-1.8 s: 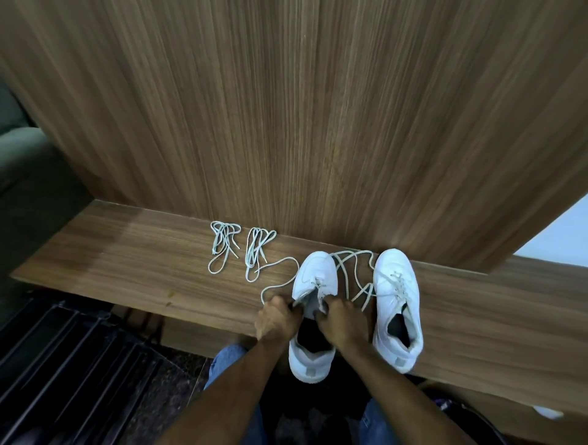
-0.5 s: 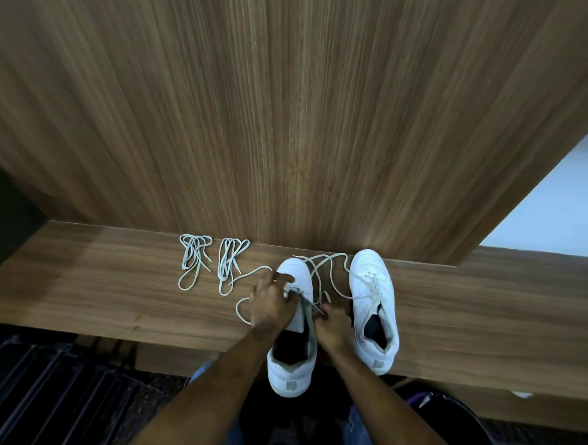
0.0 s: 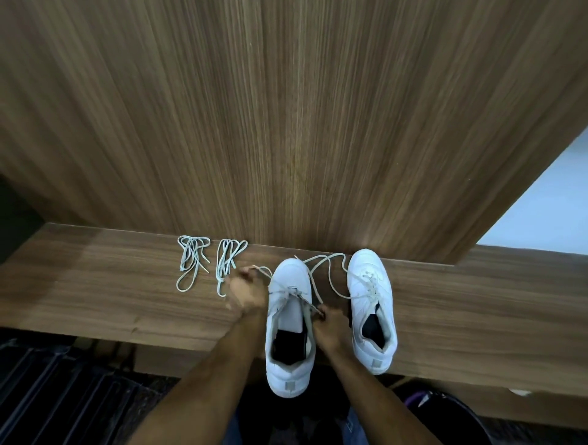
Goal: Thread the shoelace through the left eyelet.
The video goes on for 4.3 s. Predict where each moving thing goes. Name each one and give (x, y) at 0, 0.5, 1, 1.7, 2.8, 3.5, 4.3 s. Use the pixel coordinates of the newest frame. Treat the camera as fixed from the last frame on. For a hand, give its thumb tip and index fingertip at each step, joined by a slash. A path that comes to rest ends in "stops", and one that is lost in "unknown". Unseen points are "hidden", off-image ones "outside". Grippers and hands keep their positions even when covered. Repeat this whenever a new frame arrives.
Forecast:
white shoelace: (276, 288) (270, 277) (274, 277) (277, 262) (258, 290) stops
left hand: (249, 267)/(251, 273) (294, 289)/(289, 287) (262, 258)/(254, 243) (251, 227)/(255, 228) (276, 308)/(268, 311) (274, 309)/(264, 315) (273, 309)/(261, 313)
right hand: (317, 314)/(311, 311) (314, 313)/(311, 313) (316, 314)/(311, 315) (318, 315)/(311, 312) (292, 296)/(291, 290) (287, 294)/(287, 294) (296, 284)/(293, 286)

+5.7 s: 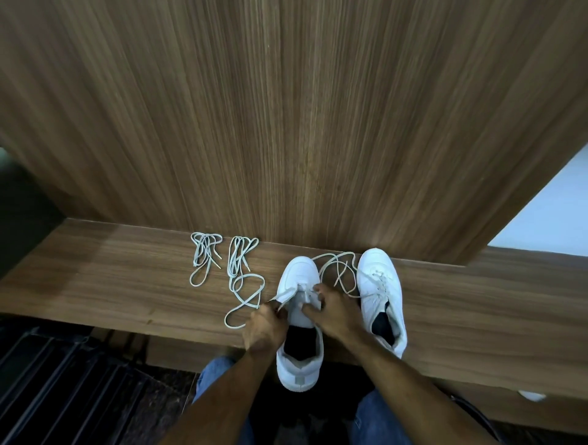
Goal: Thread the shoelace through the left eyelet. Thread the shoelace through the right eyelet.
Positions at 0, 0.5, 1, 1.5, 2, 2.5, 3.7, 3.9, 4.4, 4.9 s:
white shoelace: (276, 298) (279, 296) (344, 238) (307, 291) (344, 225) (319, 290) (350, 282) (339, 279) (394, 286) (486, 365)
left hand: (284, 306)/(275, 313) (285, 306)/(275, 313) (284, 305)/(277, 310) (286, 305)/(277, 312) (286, 306)/(277, 312) (287, 306)/(276, 312) (367, 235)/(373, 245) (346, 230)/(350, 246) (386, 284)/(385, 297) (403, 349)/(398, 337)
right hand: (302, 305)/(312, 291) (320, 294)/(318, 293) (369, 175)/(366, 173) (315, 293)/(319, 292) (353, 192)/(350, 193) (318, 289)/(320, 293) (348, 251)/(339, 260) (354, 258)/(334, 272) (409, 260)/(404, 268) (497, 348)/(499, 352)

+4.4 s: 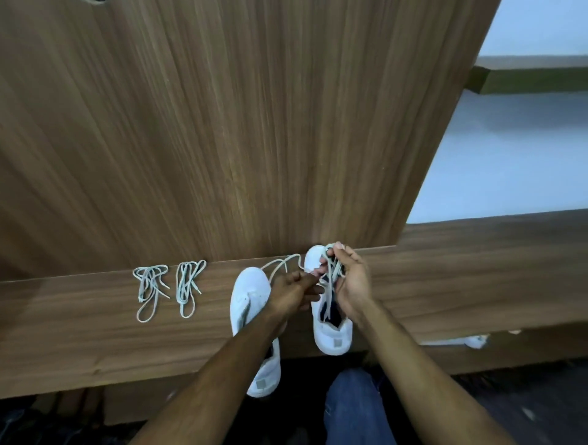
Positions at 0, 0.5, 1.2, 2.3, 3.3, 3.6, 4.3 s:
white sneaker: (252, 326) (252, 326) (252, 326) (217, 312) stops
white sneaker: (329, 301) (330, 296) (329, 297) (315, 308) (307, 320) stops
white shoelace: (331, 273) (420, 323) (403, 415) stops
white shoelace: (294, 261) (294, 261) (294, 261) (294, 261) (286, 287) (315, 279) (317, 292)
left hand: (318, 272)/(319, 284) (349, 327)/(345, 318) (347, 325)/(344, 312) (245, 347)/(248, 318) (300, 314)/(294, 306) (302, 317)/(298, 308) (303, 314)/(303, 297)
right hand: (332, 246)/(327, 253) (420, 305)/(420, 307) (435, 363)/(435, 368) (326, 320)/(323, 303) (304, 306)/(307, 307) (320, 240)/(322, 242) (344, 237)/(336, 237)

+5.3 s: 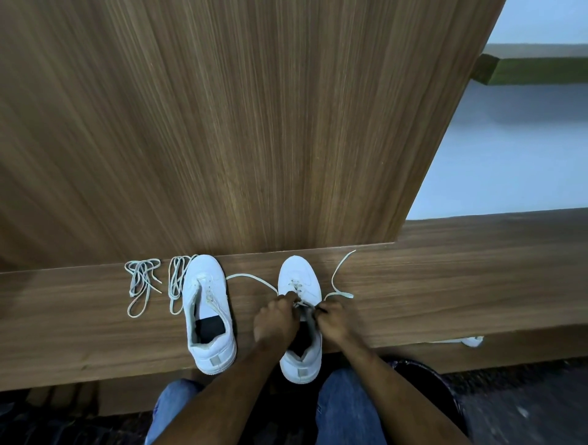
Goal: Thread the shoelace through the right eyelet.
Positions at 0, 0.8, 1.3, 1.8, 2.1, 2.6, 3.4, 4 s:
white shoelace: (300, 299) (294, 296) (300, 289) (297, 292) (293, 293) (294, 292) (286, 287) (288, 288)
left hand: (295, 307)/(296, 298) (277, 297)/(278, 307) (292, 287)/(291, 286) (301, 306)/(299, 295) (291, 285)/(290, 286) (298, 293)/(297, 282) (266, 274)/(270, 277) (302, 308)/(300, 303)
right hand: (313, 313)/(312, 325) (314, 311)/(313, 317) (314, 312)/(315, 317) (314, 313)/(314, 318) (315, 312)/(313, 316) (317, 313)/(313, 313) (316, 311)/(312, 313) (315, 313)/(312, 318)

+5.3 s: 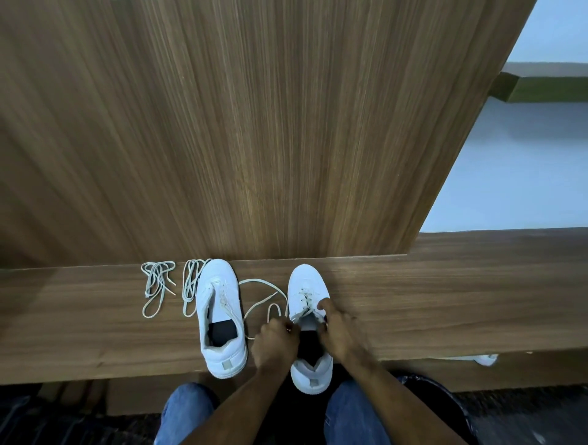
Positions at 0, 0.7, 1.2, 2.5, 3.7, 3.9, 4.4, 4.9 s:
white shoelace: (292, 305) (296, 309) (302, 312) (282, 313) (303, 310) (303, 308) (319, 313) (304, 305)
left hand: (296, 323)/(287, 323) (292, 322)/(285, 324) (293, 324)/(287, 327) (269, 318)/(256, 315) (308, 322)/(297, 323) (294, 321)/(289, 325) (295, 322)/(287, 325) (289, 328)/(287, 334)
right hand: (320, 320)/(318, 304) (315, 314)/(314, 302) (338, 295)/(334, 298) (308, 316)/(308, 303) (313, 319)/(308, 306) (313, 309)/(311, 310) (354, 275)/(351, 270) (326, 319)/(321, 319)

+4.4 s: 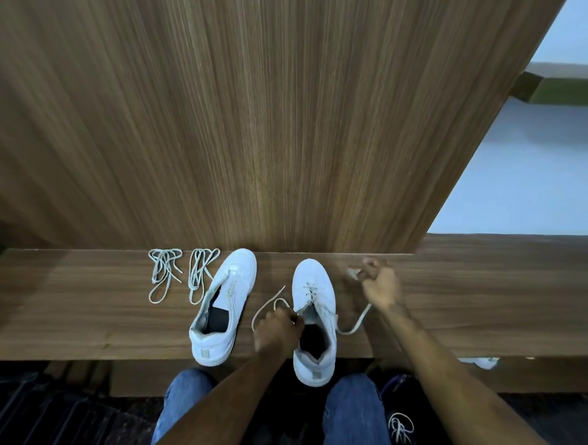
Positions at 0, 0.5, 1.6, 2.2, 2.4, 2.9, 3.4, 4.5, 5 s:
white shoelace: (323, 307) (309, 299) (310, 298) (308, 294) (312, 296) (307, 296) (307, 281) (280, 300) (286, 300)
left hand: (299, 315)/(291, 318) (293, 321)/(291, 326) (314, 300)/(313, 294) (311, 296)/(304, 281) (313, 296)/(311, 293) (297, 273)/(292, 260) (294, 253)/(300, 254) (298, 309)/(292, 319) (294, 316)/(286, 319)
right hand: (360, 272)/(358, 267) (330, 314)/(325, 313) (328, 316)/(325, 317) (328, 316)/(325, 317) (329, 315)/(326, 318) (328, 315)/(325, 317) (327, 317)/(325, 319) (317, 313)/(306, 292) (322, 304)/(323, 290)

